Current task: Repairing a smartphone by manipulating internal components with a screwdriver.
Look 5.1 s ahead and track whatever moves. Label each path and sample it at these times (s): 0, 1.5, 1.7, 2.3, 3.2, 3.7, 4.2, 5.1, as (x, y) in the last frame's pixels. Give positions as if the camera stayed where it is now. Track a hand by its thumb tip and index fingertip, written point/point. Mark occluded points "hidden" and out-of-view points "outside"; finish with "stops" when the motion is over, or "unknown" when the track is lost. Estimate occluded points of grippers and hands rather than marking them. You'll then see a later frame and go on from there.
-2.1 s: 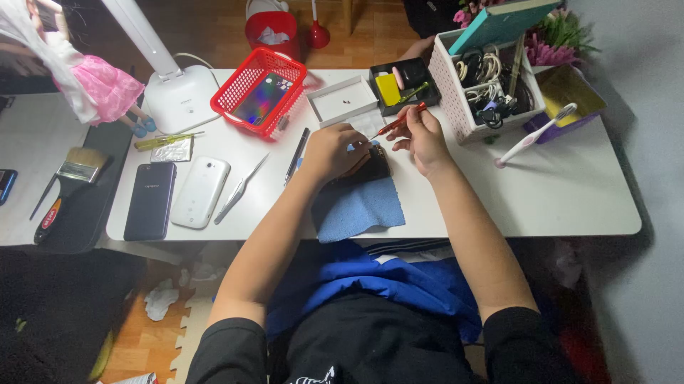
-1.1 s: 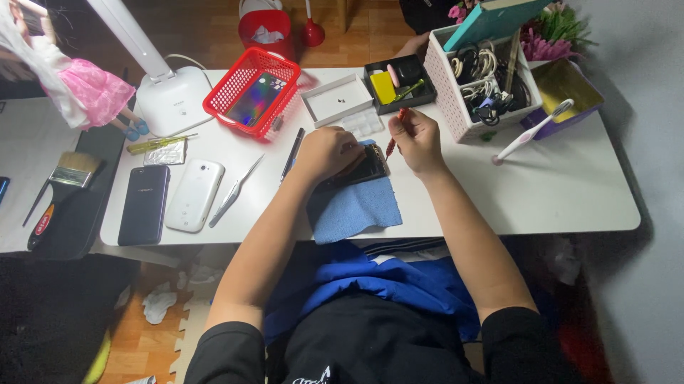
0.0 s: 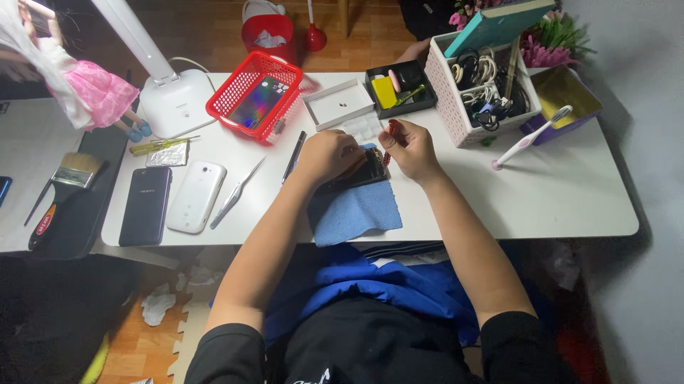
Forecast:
red precision screwdriver: (390, 142) (387, 146) (392, 152) (384, 149) stops
right hand: (380, 131)/(387, 145) (384, 137)/(375, 118) (375, 140)/(381, 118) (379, 136)/(371, 119) (373, 140)/(367, 122) stops

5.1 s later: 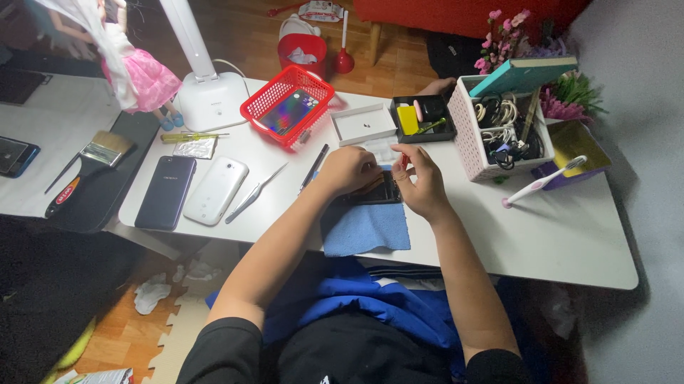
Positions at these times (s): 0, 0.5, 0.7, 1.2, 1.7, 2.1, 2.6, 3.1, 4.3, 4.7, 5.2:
red precision screwdriver: (403, 173) (407, 173) (403, 171) (404, 175) (406, 172) (407, 172) (406, 168) (413, 168) (411, 168) (413, 162) (414, 155)
right hand: (393, 163)/(392, 146) (392, 169)/(399, 147) (398, 169)/(391, 145) (402, 162)/(395, 149) (407, 160)/(400, 145) (402, 161)/(400, 142) (399, 161)/(400, 138) (401, 160)/(403, 142) (395, 163)/(405, 135) (413, 158)/(413, 129) (400, 159)/(409, 132)

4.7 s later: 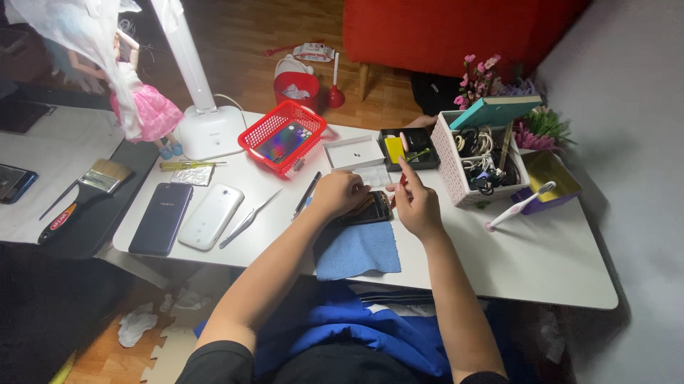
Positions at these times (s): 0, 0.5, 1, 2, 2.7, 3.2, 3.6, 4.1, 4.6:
red precision screwdriver: (400, 189) (401, 183) (402, 184) (401, 186) (404, 186) (403, 191) (402, 191) (403, 185) (388, 170)
left hand: (366, 189)/(358, 190) (367, 190)/(359, 190) (366, 190)/(360, 190) (367, 191)/(360, 190) (367, 191)/(360, 190) (367, 190)/(360, 190) (367, 190)/(360, 190) (366, 188)/(360, 188) (349, 160)/(349, 170)
right hand: (400, 186)/(399, 159) (388, 186)/(396, 161) (397, 185)/(398, 165) (395, 191)/(398, 162) (397, 188)/(408, 161) (395, 189)/(394, 185) (394, 184)/(392, 193) (398, 173)/(400, 183) (391, 160)/(384, 169)

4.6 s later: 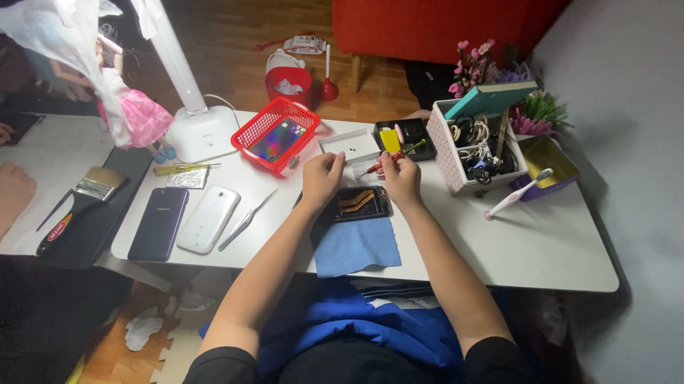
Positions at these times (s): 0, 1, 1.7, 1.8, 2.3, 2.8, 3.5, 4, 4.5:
red precision screwdriver: (383, 163) (377, 168) (388, 161) (389, 161) (389, 161) (388, 162) (390, 162) (396, 159) (391, 153)
left hand: (342, 155)/(343, 165) (346, 154)/(345, 164) (360, 179)/(359, 162) (363, 180)/(360, 170) (363, 176)/(360, 175) (363, 175)/(361, 174) (363, 176)/(360, 172) (357, 165)/(357, 160) (343, 149)/(346, 151)
right hand: (384, 153)/(378, 162) (378, 158)/(377, 163) (401, 149)/(389, 158) (403, 148)/(390, 157) (403, 147)/(389, 157) (402, 148)/(390, 158) (404, 147)/(391, 157) (411, 145)/(397, 153) (408, 147)/(393, 148)

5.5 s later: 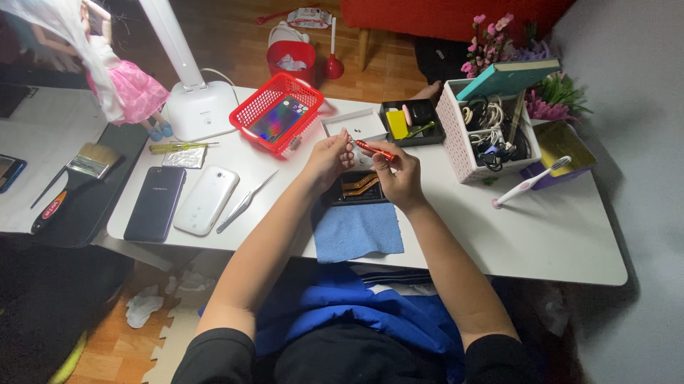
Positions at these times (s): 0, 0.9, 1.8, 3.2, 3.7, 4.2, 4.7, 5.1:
red precision screwdriver: (376, 151) (381, 148) (382, 147) (398, 147) stops
left hand: (347, 129)/(353, 142) (355, 135)/(356, 147) (357, 137)/(358, 148) (363, 169)/(363, 167) (362, 170)/(363, 167) (362, 171)/(363, 168) (354, 164)/(354, 161) (354, 163)/(353, 160)
right hand: (372, 152)/(364, 145) (383, 145)/(374, 143) (386, 143)/(377, 144) (395, 135)/(398, 152) (394, 136)/(396, 153) (392, 136)/(394, 153) (403, 133)/(394, 152) (401, 135)/(393, 155)

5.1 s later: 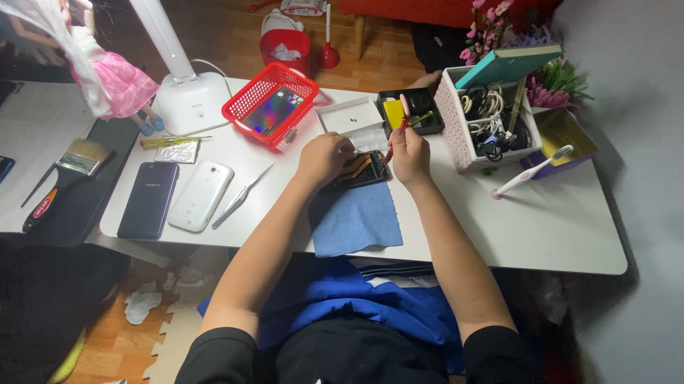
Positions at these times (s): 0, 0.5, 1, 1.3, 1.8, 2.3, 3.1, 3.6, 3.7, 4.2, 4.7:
red precision screwdriver: (397, 139) (391, 141) (389, 142) (386, 144) (385, 145) (389, 146) (382, 149) stops
right hand: (398, 125)/(390, 146) (391, 130)/(385, 150) (386, 132)/(384, 151) (379, 134)/(386, 151) (375, 140)/(373, 121) (376, 139)/(380, 124) (383, 136)/(374, 120) (383, 137)/(370, 120) (388, 135)/(376, 117) (384, 137)/(372, 122) (379, 137)/(376, 120)

